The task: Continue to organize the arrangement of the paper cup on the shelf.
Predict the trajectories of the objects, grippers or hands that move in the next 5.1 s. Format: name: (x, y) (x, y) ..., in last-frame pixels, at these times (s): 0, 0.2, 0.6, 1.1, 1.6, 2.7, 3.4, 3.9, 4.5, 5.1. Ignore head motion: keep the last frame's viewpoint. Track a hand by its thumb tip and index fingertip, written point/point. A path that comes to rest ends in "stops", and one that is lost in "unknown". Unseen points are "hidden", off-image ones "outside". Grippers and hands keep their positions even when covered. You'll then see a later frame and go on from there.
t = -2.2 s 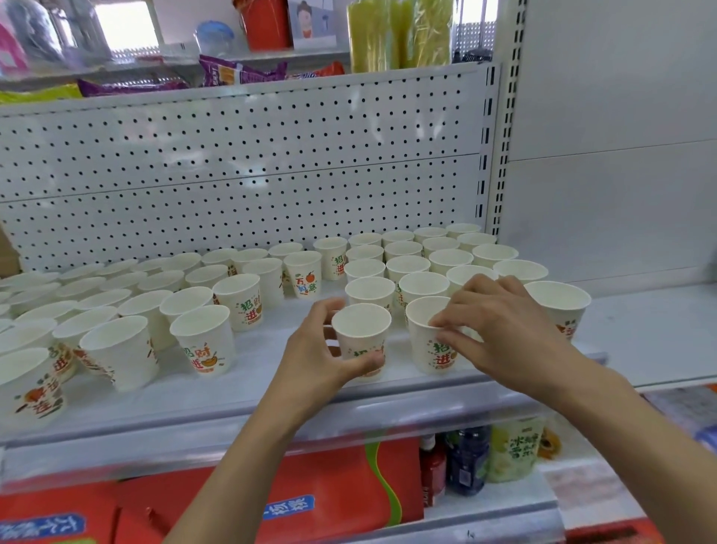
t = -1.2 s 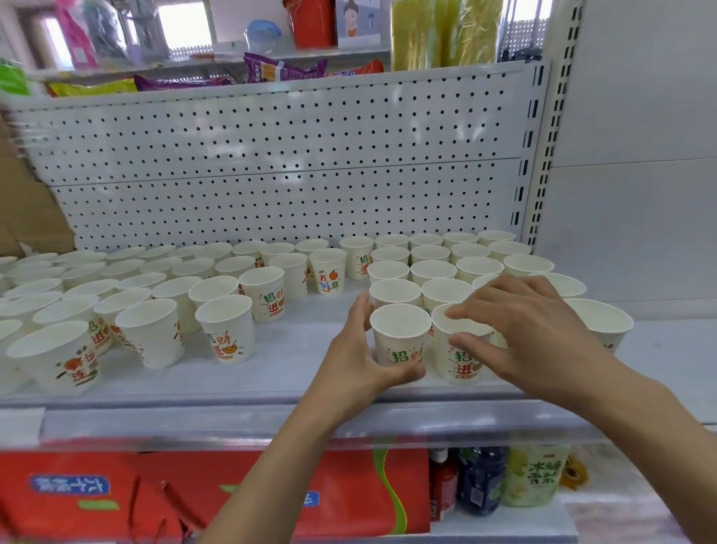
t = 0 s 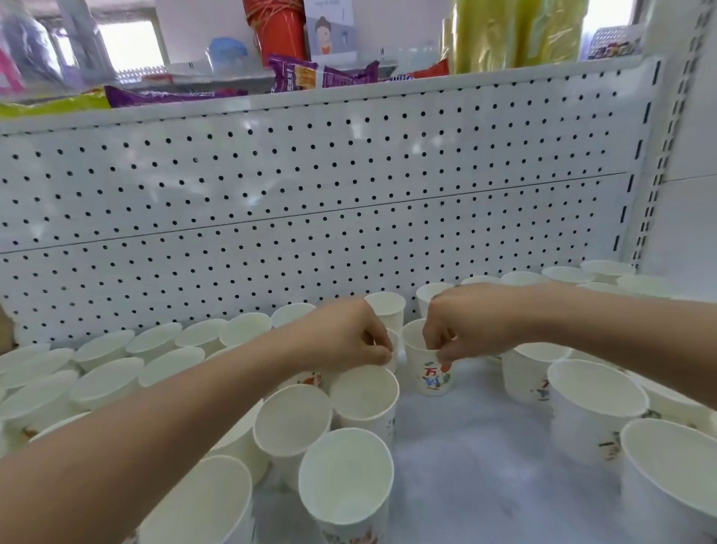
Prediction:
white printed paper cup: (428, 358) (444, 390) (448, 390) (448, 390) (448, 390) (449, 352) (457, 343) (456, 352) (456, 352) hidden
white printed paper cup: (387, 350) (388, 380) (377, 387) (377, 387) (377, 387) (395, 358) (405, 346) (402, 348) (404, 348) (399, 413)
white printed paper cup: hidden (337, 309) (343, 335) (355, 322) stops
white printed paper cup: hidden hidden (295, 377) (295, 377) (295, 377) (295, 377) (295, 377) (300, 369) (349, 356) (351, 356)
left hand: (387, 353)/(393, 364) (394, 375)/(398, 378) (348, 333)/(348, 325) (344, 326)/(352, 321) (357, 322)/(360, 304) (418, 360)/(389, 312) (394, 315)/(376, 285) (329, 352)/(296, 325) (351, 360)/(351, 318) (305, 444)/(325, 375)
right hand: (441, 357)/(445, 358) (445, 405)/(452, 397) (379, 320)/(379, 305) (406, 312)/(410, 311) (405, 314)/(393, 302) (427, 345)/(431, 300) (424, 323)/(426, 288) (381, 349)/(377, 308) (389, 347)/(394, 308) (401, 458)/(329, 387)

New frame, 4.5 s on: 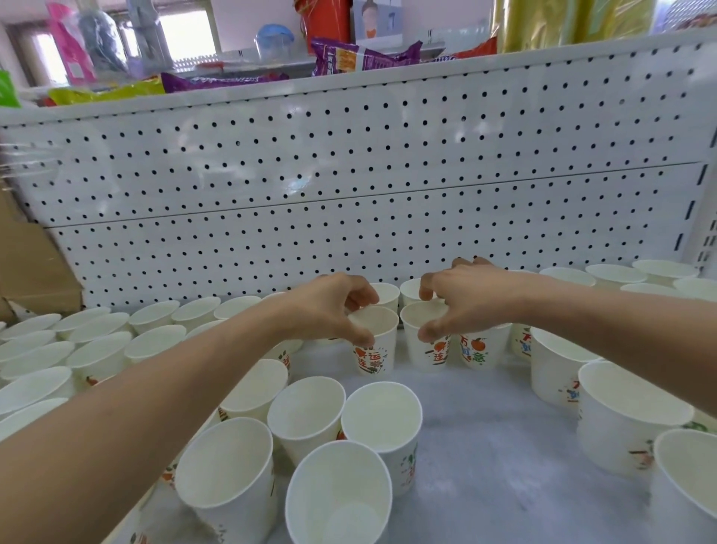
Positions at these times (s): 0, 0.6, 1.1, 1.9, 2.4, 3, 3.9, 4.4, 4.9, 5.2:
white printed paper cup: (427, 335) (410, 388) (410, 388) (410, 388) (410, 388) hidden hidden hidden hidden hidden
white printed paper cup: (384, 433) (384, 433) (450, 386) (497, 384) (508, 377) (523, 383) stops
white printed paper cup: (307, 416) (307, 416) (341, 397) (429, 394) (440, 382) (443, 393) stops
white printed paper cup: (338, 496) (338, 496) (338, 496) (338, 496) (338, 496) (351, 489) (489, 478) (487, 476) (484, 486) (485, 480)
white printed paper cup: (227, 477) (227, 477) (227, 477) (227, 477) (227, 477) (238, 479) (365, 388) (370, 384) (363, 399) (363, 399)
white printed paper cup: hidden hidden hidden hidden hidden hidden (150, 505) (150, 505) (150, 505) (168, 490)
left hand: (374, 343)/(377, 303) (323, 415)/(346, 353) (342, 433)/(365, 359) (447, 385)/(423, 332) (445, 367)/(429, 323) (256, 539)/(244, 477) (363, 411)/(372, 374) (359, 392)/(375, 387) (237, 399)/(191, 370) (227, 425)/(163, 405)
right hand: (413, 334)/(421, 296) (414, 438)/(349, 365) (434, 396)/(416, 328) (477, 370)/(478, 317) (483, 360)/(486, 313) outside/(297, 429) (458, 528)/(450, 423) (467, 524)/(451, 418) (444, 541)/(438, 391) (444, 501)/(439, 395)

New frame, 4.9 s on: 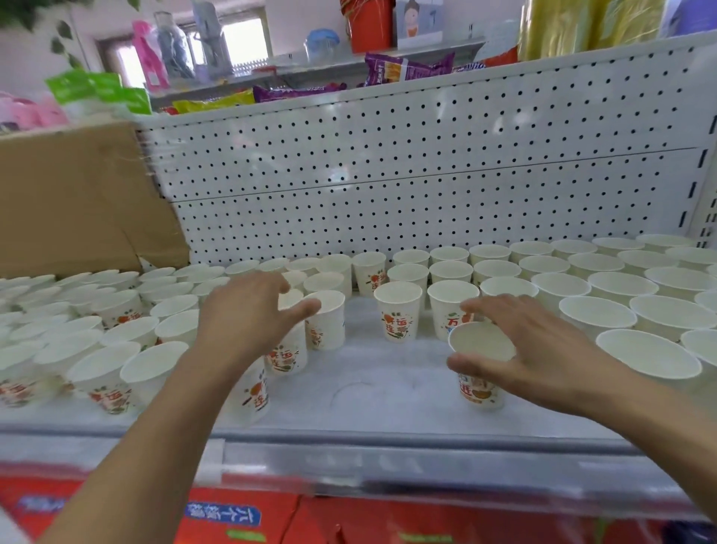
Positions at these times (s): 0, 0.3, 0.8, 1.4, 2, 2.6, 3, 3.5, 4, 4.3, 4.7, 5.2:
white printed paper cup: (481, 363) (483, 365) (506, 360) (526, 346) (533, 341) (526, 341) stops
white printed paper cup: (287, 345) (284, 343) (309, 338) (461, 349) (474, 340) (466, 337) stops
white printed paper cup: (247, 391) (247, 391) (247, 391) (247, 391) (247, 391) (247, 391) (247, 391) (247, 391) (226, 385) (226, 381) (361, 361) (517, 383)
white printed paper cup: (155, 372) (155, 372) (155, 372) (155, 372) (155, 372) (155, 372) (155, 372) (153, 378) (151, 384) (161, 373) (248, 378) (439, 380)
left hand: (322, 299)/(288, 287) (311, 322)/(267, 312) (330, 313)/(293, 289) (492, 333)/(438, 301) (478, 305)/(435, 285) (398, 298)/(393, 279) (348, 298)/(353, 274) (201, 330)/(214, 309) (169, 388)/(118, 352) (199, 367)/(111, 333) (283, 381)/(228, 325) (466, 404)/(449, 325)
right hand: (447, 360)/(451, 296) (450, 351)/(452, 302) (481, 352)/(480, 306) (506, 340)/(507, 292) (513, 332)/(515, 289) (481, 309)/(478, 275) (394, 295)/(384, 278) (385, 307)/(388, 298) (204, 414)/(228, 316) (208, 393)/(229, 321) (330, 367)/(357, 298) (482, 393)/(522, 313)

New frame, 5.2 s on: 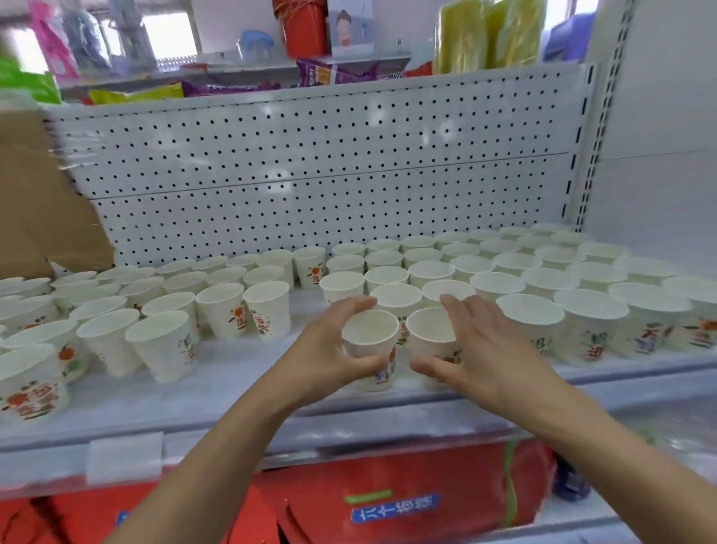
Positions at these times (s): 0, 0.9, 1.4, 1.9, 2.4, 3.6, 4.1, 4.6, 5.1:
white printed paper cup: (434, 342) (465, 342) (458, 355) stops
white printed paper cup: (371, 349) (399, 346) (406, 352) stops
white printed paper cup: (269, 308) (269, 308) (269, 308) (259, 310) (301, 328) (338, 307) stops
white printed paper cup: (162, 345) (162, 345) (162, 345) (164, 339) (208, 343) (328, 360) (337, 354) (346, 354) (348, 354)
left hand: (393, 364)/(378, 300) (422, 362)/(389, 303) (376, 360)/(333, 306) (176, 349)/(162, 311) (202, 344)/(213, 330) (311, 366)/(323, 357) (344, 379)/(309, 294) (370, 387)/(349, 311) (376, 383)/(348, 315)
right hand: (406, 353)/(437, 284) (460, 332)/(463, 336) (411, 323)/(400, 311) (239, 297)/(241, 283) (290, 313)/(289, 315) (349, 333)/(340, 322) (344, 357)/(346, 355) (357, 324)/(350, 329) (372, 296)/(348, 311)

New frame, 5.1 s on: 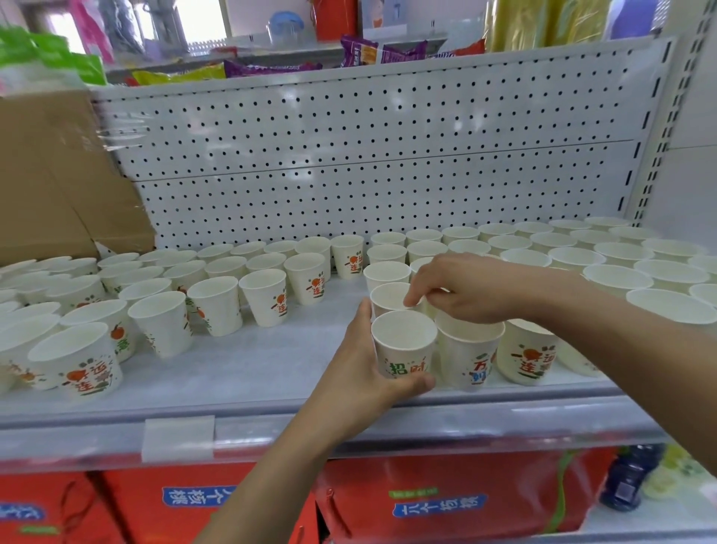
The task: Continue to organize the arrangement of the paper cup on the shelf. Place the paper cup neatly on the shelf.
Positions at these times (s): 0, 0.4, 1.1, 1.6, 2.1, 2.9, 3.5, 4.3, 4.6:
white printed paper cup: (306, 277) (306, 277) (304, 277) (312, 309) (312, 309) (312, 309) (312, 309) (333, 273) (338, 269)
white printed paper cup: hidden (266, 263) (266, 263) (268, 276) (259, 271) (259, 271) (259, 271) (293, 276) (301, 272)
left hand: (434, 379)/(404, 307) (382, 371)/(340, 281) (267, 229)/(278, 230) (288, 248)/(287, 251) (290, 244)/(290, 234) (293, 215)/(299, 214) (267, 260)/(276, 246) (302, 273)/(303, 246) (313, 270)/(307, 239)
right hand: (428, 288)/(399, 302) (406, 281)/(390, 284) (309, 275)/(312, 277) (310, 243)/(314, 240) (322, 244)/(313, 243) (329, 243)/(341, 243) (294, 285)/(272, 263) (311, 270)/(336, 254) (322, 266)/(342, 243)

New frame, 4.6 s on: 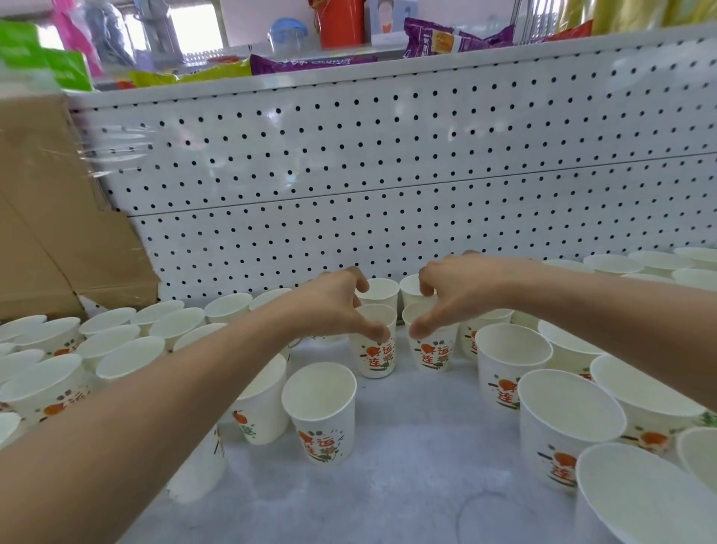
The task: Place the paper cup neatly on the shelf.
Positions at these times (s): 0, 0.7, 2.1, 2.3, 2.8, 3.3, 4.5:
white printed paper cup: (431, 338) (425, 318) stops
white printed paper cup: (373, 340) (376, 321) stops
white printed paper cup: (320, 411) (320, 411) (444, 378) (446, 374) (449, 368) stops
white printed paper cup: (259, 400) (259, 400) (373, 382) (381, 378) stops
left hand: (392, 338)/(370, 288) (351, 313)/(334, 282) (403, 381)/(361, 339) (409, 380)/(359, 356) (362, 310)/(330, 298) (267, 288)/(275, 285) (265, 299)/(270, 292)
right hand: (406, 333)/(422, 294) (377, 325)/(380, 290) (421, 381)/(418, 323) (428, 379)/(422, 325) (429, 306)/(432, 295) (337, 290)/(333, 290) (290, 305)/(295, 293)

